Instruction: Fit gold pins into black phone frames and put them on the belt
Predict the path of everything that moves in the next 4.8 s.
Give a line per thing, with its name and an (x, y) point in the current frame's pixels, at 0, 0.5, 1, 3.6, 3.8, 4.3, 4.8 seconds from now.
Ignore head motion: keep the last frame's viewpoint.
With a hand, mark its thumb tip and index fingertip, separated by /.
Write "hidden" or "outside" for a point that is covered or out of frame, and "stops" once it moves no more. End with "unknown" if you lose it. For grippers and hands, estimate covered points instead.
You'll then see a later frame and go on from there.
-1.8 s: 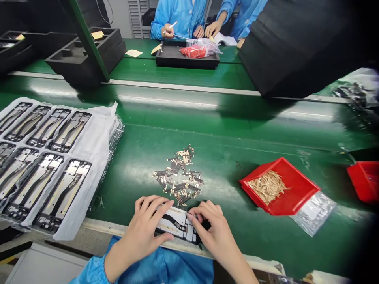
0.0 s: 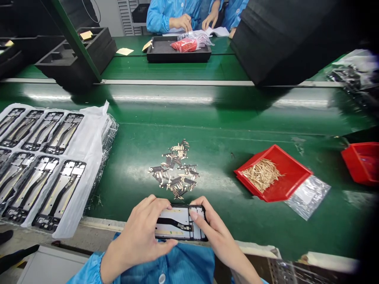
black phone frame: (179, 222) (179, 226) (175, 211) (241, 104) stops
black phone frame: (60, 196) (60, 196) (60, 196) hidden (146, 223) (164, 218) (164, 218)
left hand: (170, 236)/(171, 210) (173, 244)/(173, 206) (166, 208)/(161, 213) unknown
right hand: (193, 209)/(192, 214) (194, 211)/(193, 210) (194, 214)/(187, 215) (178, 169)/(178, 171) (172, 168)/(170, 170) (166, 162)/(165, 165) (177, 156)/(175, 159)

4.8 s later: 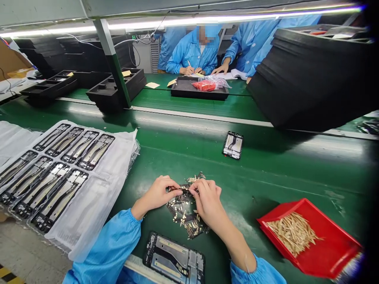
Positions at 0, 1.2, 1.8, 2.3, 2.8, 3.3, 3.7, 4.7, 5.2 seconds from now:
small black strip with gold pins: hidden hidden hidden (202, 241) (220, 262) (211, 255) (203, 260) (189, 249) (320, 240)
left hand: (182, 192)/(181, 193) (183, 188)/(180, 199) (197, 230)/(202, 209) (208, 242)/(203, 245) (220, 268)/outside (219, 272)/(213, 244) (214, 276)/(210, 251) outside/(179, 237) (165, 267)/(178, 242)
right hand: (194, 190)/(192, 192) (191, 197)/(187, 200) (199, 220)/(194, 226) (349, 272)/(329, 251) (234, 271)/(222, 262) (272, 259)/(260, 247) (218, 267)/(209, 265) (195, 250)/(191, 250) (316, 252)/(330, 252)

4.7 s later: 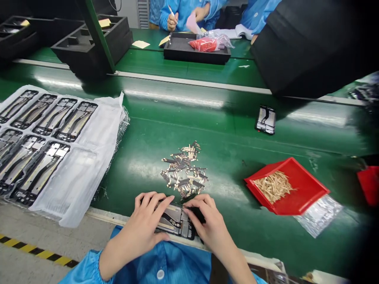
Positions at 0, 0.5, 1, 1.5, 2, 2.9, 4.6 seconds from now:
black phone frame: (169, 220) (169, 220) (171, 220) (171, 221) (171, 222) (178, 225) (171, 208)
small black strip with gold pins: (182, 207) (302, 188) (315, 191) (191, 212) (183, 212) hidden hidden
left hand: (165, 237)/(174, 199) (161, 223)/(172, 203) (160, 223)/(173, 208) (166, 230)/(173, 200) (167, 233)/(173, 200) (171, 231)/(172, 218) (162, 207)/(154, 222)
right hand: (189, 208)/(185, 207) (297, 198)/(308, 197) (299, 199)/(313, 197) (197, 210)/(197, 216) (188, 210)/(187, 215) (191, 214)/(189, 217) (188, 213)/(189, 215)

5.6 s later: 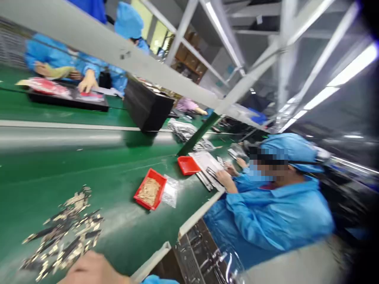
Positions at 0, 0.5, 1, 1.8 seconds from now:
black phone frame: hidden hidden (68, 201) (66, 182)

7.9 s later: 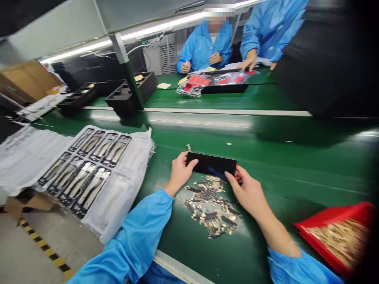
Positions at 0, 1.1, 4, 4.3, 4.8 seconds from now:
black phone frame: (211, 166) (210, 165) (293, 141) stops
right hand: (224, 173)/(229, 176) (223, 173)/(230, 177) (235, 174)/(229, 173) stops

